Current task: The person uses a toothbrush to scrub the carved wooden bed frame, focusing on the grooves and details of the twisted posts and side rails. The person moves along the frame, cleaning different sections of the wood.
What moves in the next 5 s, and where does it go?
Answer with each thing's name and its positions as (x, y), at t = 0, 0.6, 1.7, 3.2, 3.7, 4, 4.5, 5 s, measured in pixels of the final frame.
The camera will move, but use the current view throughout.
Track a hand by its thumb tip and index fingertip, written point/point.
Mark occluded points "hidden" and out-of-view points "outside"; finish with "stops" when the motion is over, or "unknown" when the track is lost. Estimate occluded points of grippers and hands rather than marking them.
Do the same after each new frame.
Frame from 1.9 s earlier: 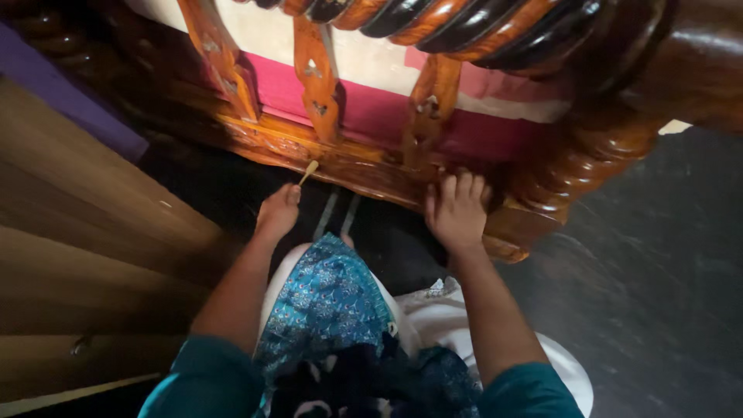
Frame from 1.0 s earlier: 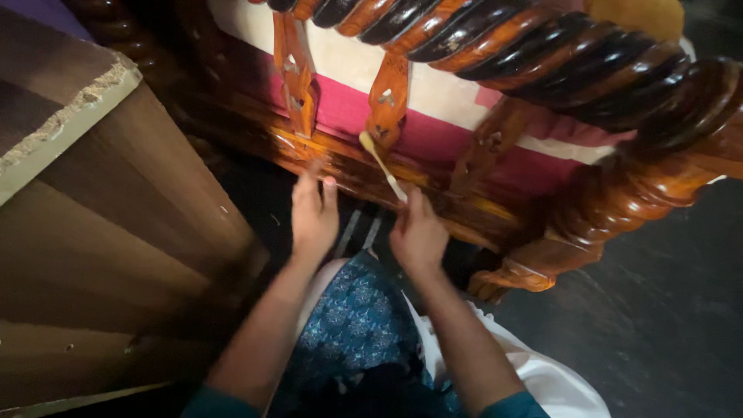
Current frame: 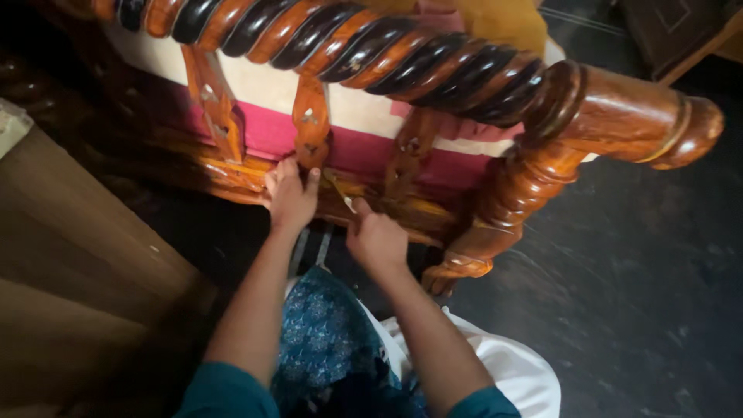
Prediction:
yellow and white toothbrush: (345, 199) (406, 219) (458, 223) (573, 205) (469, 132) (344, 102) (325, 123) (286, 130)
left hand: (317, 173)/(298, 161) (320, 169)/(298, 161) (404, 179)/(382, 163) unknown
right hand: (355, 219)/(356, 207) (416, 247)/(420, 228) (449, 250)/(458, 234) (566, 241)/(584, 226) (455, 179)/(468, 162) (419, 140)/(410, 113) (421, 9)/(438, 48) (433, 8)/(442, 48)

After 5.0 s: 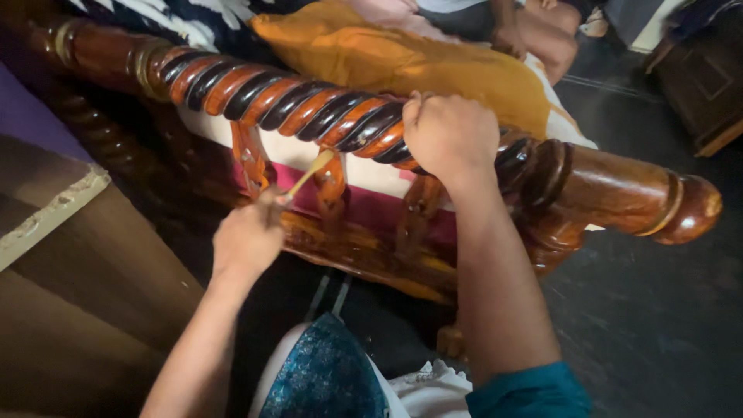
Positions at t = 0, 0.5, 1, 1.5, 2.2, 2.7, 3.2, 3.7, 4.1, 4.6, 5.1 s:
yellow and white toothbrush: (298, 185) (298, 157) (302, 159) (280, 158) (310, 146) (269, 174) (253, 133) (245, 110) (231, 119) (250, 132) (232, 160)
left hand: (281, 199)/(285, 189) (276, 187)/(292, 172) (285, 186)/(291, 165) (269, 187)/(272, 173) (295, 179)/(297, 162) (263, 203)/(256, 185) (239, 175)/(237, 150) (240, 139)/(230, 126) (240, 169)/(214, 136) (243, 173)/(229, 155) (237, 175)/(241, 179)

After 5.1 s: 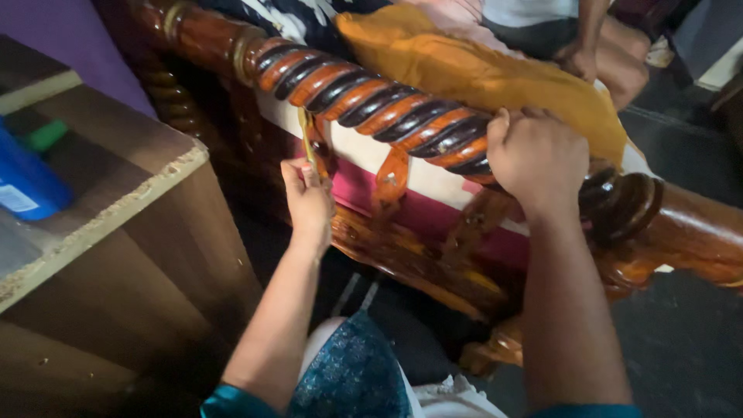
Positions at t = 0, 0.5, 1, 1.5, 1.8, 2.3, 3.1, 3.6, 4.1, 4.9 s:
yellow and white toothbrush: (309, 151) (287, 121) (274, 139) (287, 89) (261, 105) (253, 112) (252, 71) (236, 113) (301, 94) (289, 131)
left hand: (310, 166)/(313, 169) (282, 134)/(282, 138) (273, 154)/(275, 156) (285, 127)/(279, 100) (259, 124)/(255, 121) (252, 129)/(253, 128) (247, 85)/(247, 80) (245, 136)/(244, 131) (287, 106)/(287, 103) (281, 144)/(281, 138)

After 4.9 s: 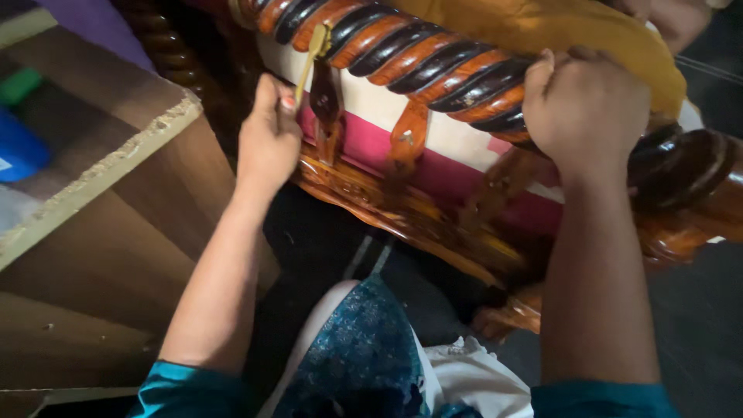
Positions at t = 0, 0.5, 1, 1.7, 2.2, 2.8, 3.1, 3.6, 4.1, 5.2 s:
yellow and white toothbrush: (302, 84) (348, 86) (344, 97) (420, 136) (478, 150) (505, 162) (555, 146) (507, 178) (518, 189) (628, 250)
left hand: (292, 99)/(292, 92) (328, 113)/(329, 75) (326, 121)/(325, 111) (402, 152)/(405, 142) (458, 167)/(457, 158) (484, 176)/(483, 168) (521, 171)/(531, 153) (486, 195)/(491, 185) (498, 204)/(507, 195) (624, 267)/(628, 256)
right hand: (555, 63)/(560, 85) (555, 57)/(563, 91) (559, 60)/(566, 92) (619, 107)/(622, 112) (643, 105)/(649, 114) outside/(737, 144) outside/(738, 142) outside/(735, 142) outside/(734, 144) (615, 285)/(645, 259)

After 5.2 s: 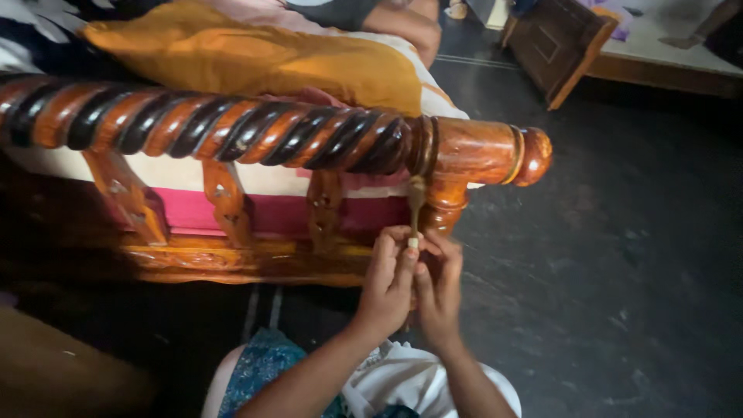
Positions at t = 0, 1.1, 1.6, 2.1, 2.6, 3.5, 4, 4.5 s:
yellow and white toothbrush: (414, 229) (492, 191) (513, 206) (472, 208) (563, 209) (534, 231) (536, 191) (506, 209)
left hand: (414, 245)/(416, 233) (425, 102)/(400, 131) (422, 102)/(398, 130) (420, 102)/(394, 130) (429, 132)/(440, 116) (453, 190)/(459, 172) (355, 247)/(351, 247) (471, 194)/(472, 128)
right hand: (419, 261)/(431, 230) (503, 235)/(508, 202) (515, 235)/(524, 211) (481, 237)/(488, 218) (560, 233)/(567, 221) (534, 252)/(541, 240) (538, 211)/(545, 198) (508, 230)/(517, 217)

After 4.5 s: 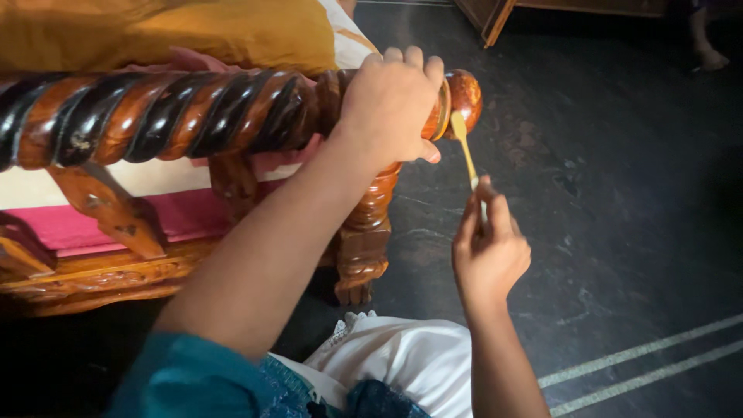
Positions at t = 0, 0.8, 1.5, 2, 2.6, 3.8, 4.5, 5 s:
yellow and white toothbrush: (471, 172) (468, 169) (468, 145) (453, 153) (474, 135) (409, 222) (426, 204) (409, 207)
left hand: (428, 157)/(421, 77) (421, 142)/(416, 79) (426, 138)/(428, 60) (415, 145)/(413, 60) (424, 141)/(422, 57) (369, 56)/(320, 87) (364, 56)/(318, 78) (359, 57)/(320, 85)
right hand: (476, 196)/(484, 179) (473, 197)/(478, 183) (476, 165)/(468, 167) (461, 178)/(453, 173) (482, 141)/(484, 140) (416, 239)/(416, 231) (425, 226)/(422, 224) (415, 232)/(419, 217)

